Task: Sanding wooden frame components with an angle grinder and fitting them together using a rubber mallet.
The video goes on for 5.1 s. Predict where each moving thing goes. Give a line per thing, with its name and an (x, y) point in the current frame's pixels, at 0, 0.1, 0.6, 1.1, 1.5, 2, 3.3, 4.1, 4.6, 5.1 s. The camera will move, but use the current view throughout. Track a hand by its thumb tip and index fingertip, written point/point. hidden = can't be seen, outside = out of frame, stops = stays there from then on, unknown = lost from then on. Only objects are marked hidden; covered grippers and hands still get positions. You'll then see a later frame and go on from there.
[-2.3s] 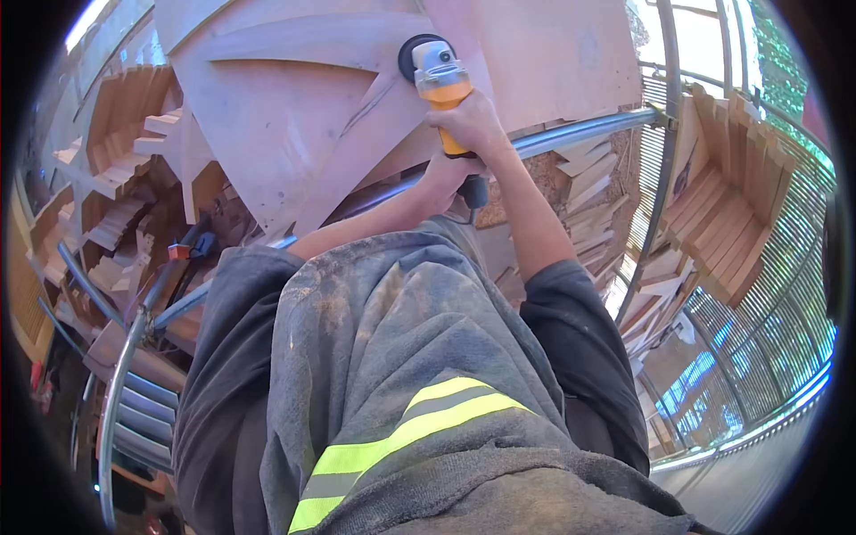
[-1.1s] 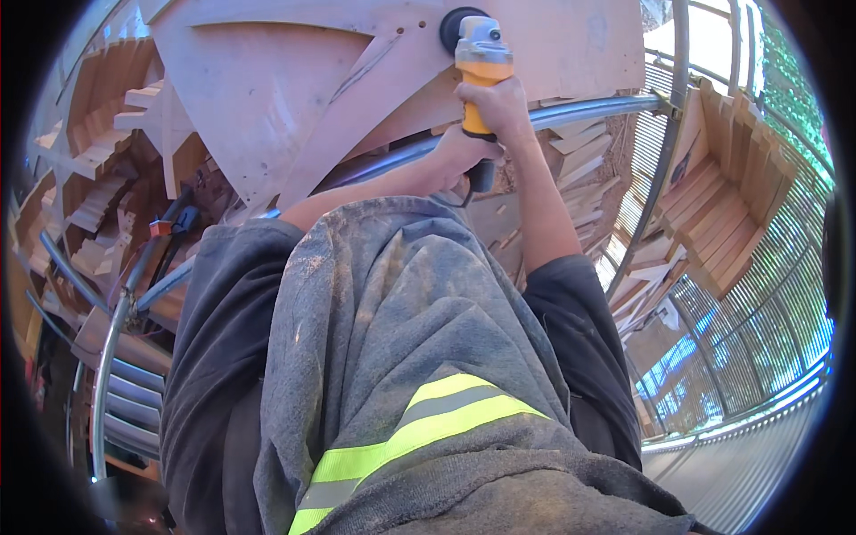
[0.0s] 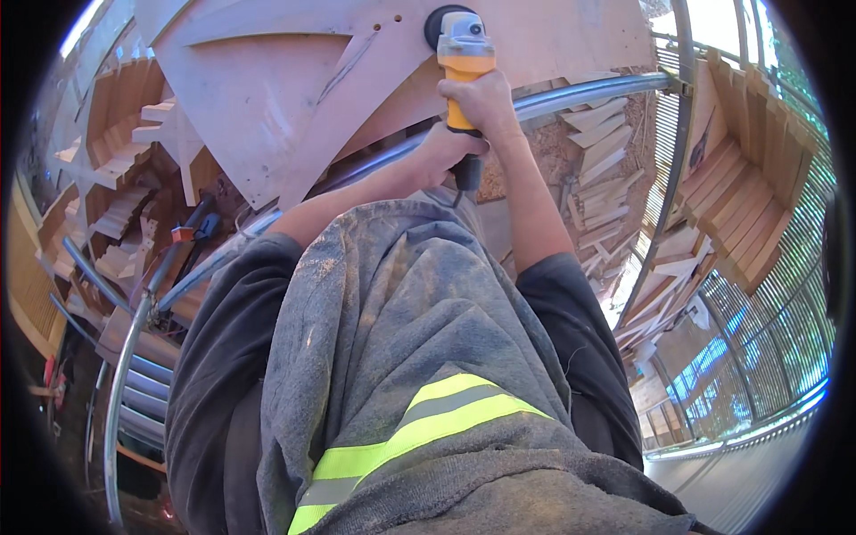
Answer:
yellow corded angle grinder: (465, 70) (479, 71) (493, 107) (413, 52) (449, 135) (456, 124) (437, 77) (466, 152) (469, 159) (476, 180)
left hand: (487, 148)/(485, 135) (497, 149)/(494, 136) (492, 189)/(494, 169) (387, 137)/(383, 104) (403, 195)/(407, 168) (415, 186)/(417, 160) (393, 155)/(395, 130) (418, 210)/(422, 181) (420, 217)/(424, 186) (428, 233)/(430, 198)
right hand: (440, 84)/(455, 83) (451, 83)/(465, 83) (466, 116)/(476, 108) (392, 57)/(391, 41) (426, 129)/(428, 121) (433, 120)/(436, 109) (418, 73)/(422, 68) (447, 148)/(447, 141) (453, 154)/(451, 146) (462, 175)/(460, 167)

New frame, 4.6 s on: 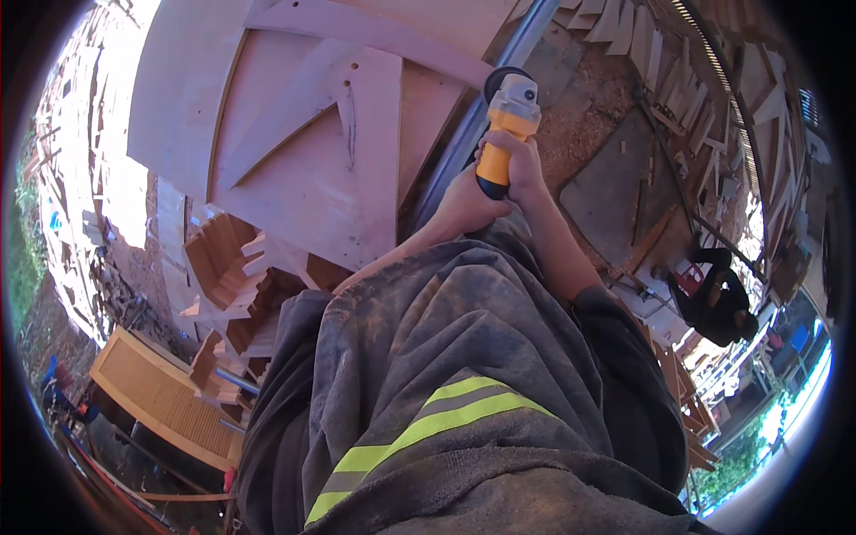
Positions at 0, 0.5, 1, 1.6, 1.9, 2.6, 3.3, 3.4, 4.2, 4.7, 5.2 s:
yellow corded angle grinder: (508, 128) (528, 142) (488, 119) (506, 116) (479, 106) (472, 93) (502, 127) (483, 119) (480, 110) stops
left hand: (504, 206)/(493, 178) (519, 217)/(505, 185) (498, 196)/(484, 169) (504, 201)/(494, 173) (493, 189)/(480, 161) (489, 175)/(475, 153) (500, 205)/(487, 176) (493, 200)/(480, 172) (484, 190)/(471, 163) stops
right hand: (486, 133)/(483, 128) (511, 146)/(507, 141) (472, 130)/(468, 129) (488, 126)/(485, 123) (464, 118)/(462, 113) (453, 103)/(452, 99) (478, 136)/(476, 134) (463, 133)/(462, 130) (459, 119)/(460, 115) stops

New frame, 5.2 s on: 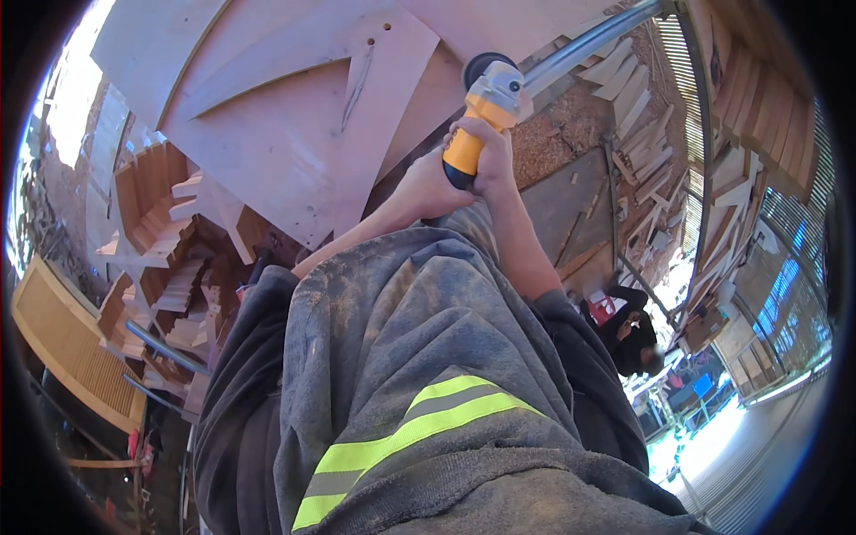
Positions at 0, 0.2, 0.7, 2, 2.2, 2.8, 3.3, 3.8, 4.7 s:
yellow corded angle grinder: (484, 115) (461, 75) (464, 65) (529, 30) outside (546, 14) (552, 24) (535, 23) (573, 22)
left hand: (467, 194)/(457, 160) (454, 161)/(443, 133) (481, 152)/(462, 128) (609, 37)/(587, 21) (593, 11)/outside (602, 89)/(586, 72) (370, 240)/(381, 220) (307, 375)/(312, 360) (484, 241)/(467, 245)
right hand: (462, 120)/(462, 112) (442, 84)/(440, 81) (446, 77)/(445, 72) (542, 54)/(529, 37) (521, 20)/(513, 7) (552, 40)/(540, 31) (552, 43)/(528, 27) (529, 34)/(509, 19) (576, 47)/(560, 34)

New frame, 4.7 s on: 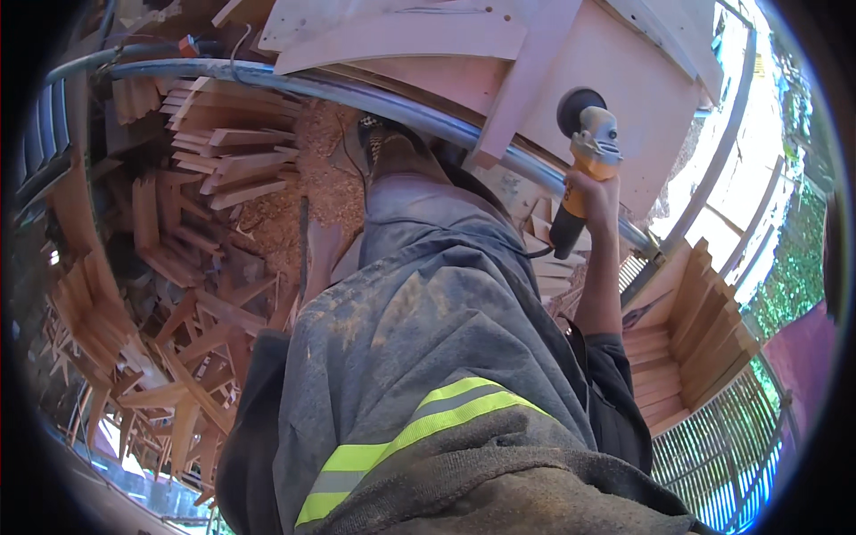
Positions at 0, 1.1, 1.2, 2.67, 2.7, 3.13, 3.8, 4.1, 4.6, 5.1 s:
yellow corded angle grinder: (591, 163) (561, 152) (565, 142) (534, 146) (532, 150) (532, 144) (548, 127) (545, 115) (553, 80) (549, 71)
left hand: (334, 220)/(320, 208) (553, 241)/(549, 217) (572, 223)/(568, 196) (610, 157)/(598, 137) (607, 163)/(595, 143) (601, 164)/(589, 145) (609, 158)/(598, 140) (608, 146)/(598, 131) (607, 122)/(596, 112) (605, 119)/(588, 108)
right hand: (572, 174)/(572, 161) (543, 173)/(548, 158) (550, 161)/(555, 147) (546, 154)/(541, 137) (542, 164)/(536, 145) (540, 158)/(534, 138) (552, 148)/(541, 126) (553, 138)/(548, 120) (556, 100)/(558, 90) (549, 89)/(551, 82)

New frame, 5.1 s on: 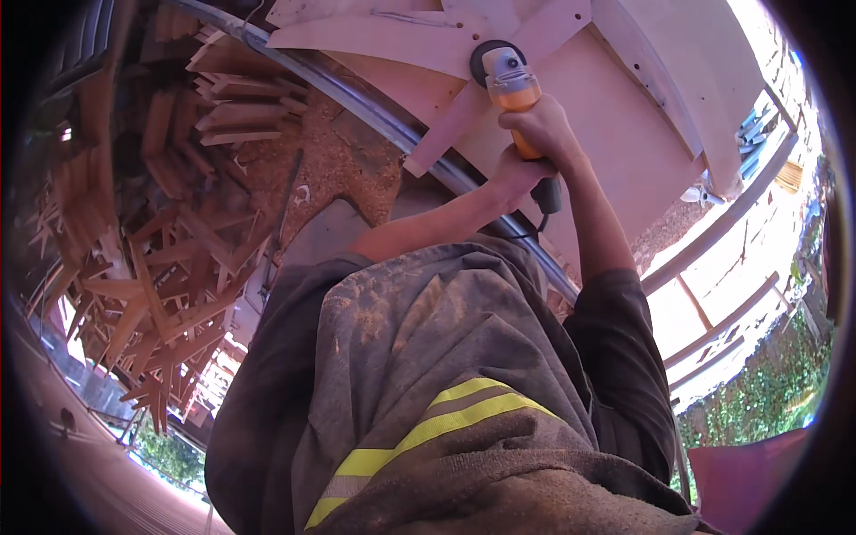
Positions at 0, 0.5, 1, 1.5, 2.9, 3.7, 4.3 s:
yellow corded angle grinder: (518, 99) (594, 136) (489, 206) (459, 107) (487, 128) (466, 102) (503, 123)
left hand: (560, 163)/(551, 147) (465, 102)/(464, 83) (455, 78)/(446, 61) (404, 170)/(421, 157) (462, 201)/(477, 186) (451, 178)/(466, 167) (469, 193)/(484, 180)
right hand: (507, 117)/(520, 110) (579, 125)/(580, 124) (474, 192)/(496, 182) (431, 103)/(451, 107) (452, 118)/(469, 126) (440, 102)/(460, 107) (469, 113)/(483, 123)

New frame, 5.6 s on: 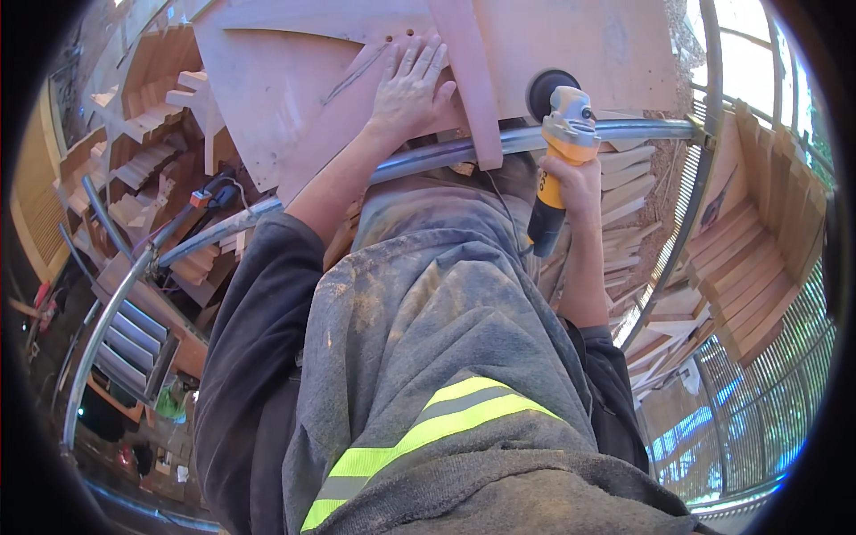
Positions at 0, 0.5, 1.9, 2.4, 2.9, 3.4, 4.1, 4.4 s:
yellow corded angle grinder: (564, 155) (555, 161) (455, 40) (454, 42) (416, 54) (431, 48) (442, 88) (430, 35)
left hand: (451, 85)/(441, 44) (431, 29)/outside (503, 113)/(485, 89) (488, 122)/(473, 94) (406, 133)/(406, 105) (412, 125)/(413, 102) (426, 161)/(426, 136) (413, 117)/(414, 98)
right hand: (545, 158)/(547, 148) (533, 169)/(536, 160) (433, 57)/(447, 52) (428, 54)/(447, 53) (392, 53)/(402, 42) (408, 52)/(417, 43) (418, 84)/(420, 80) (404, 39)/(414, 33)

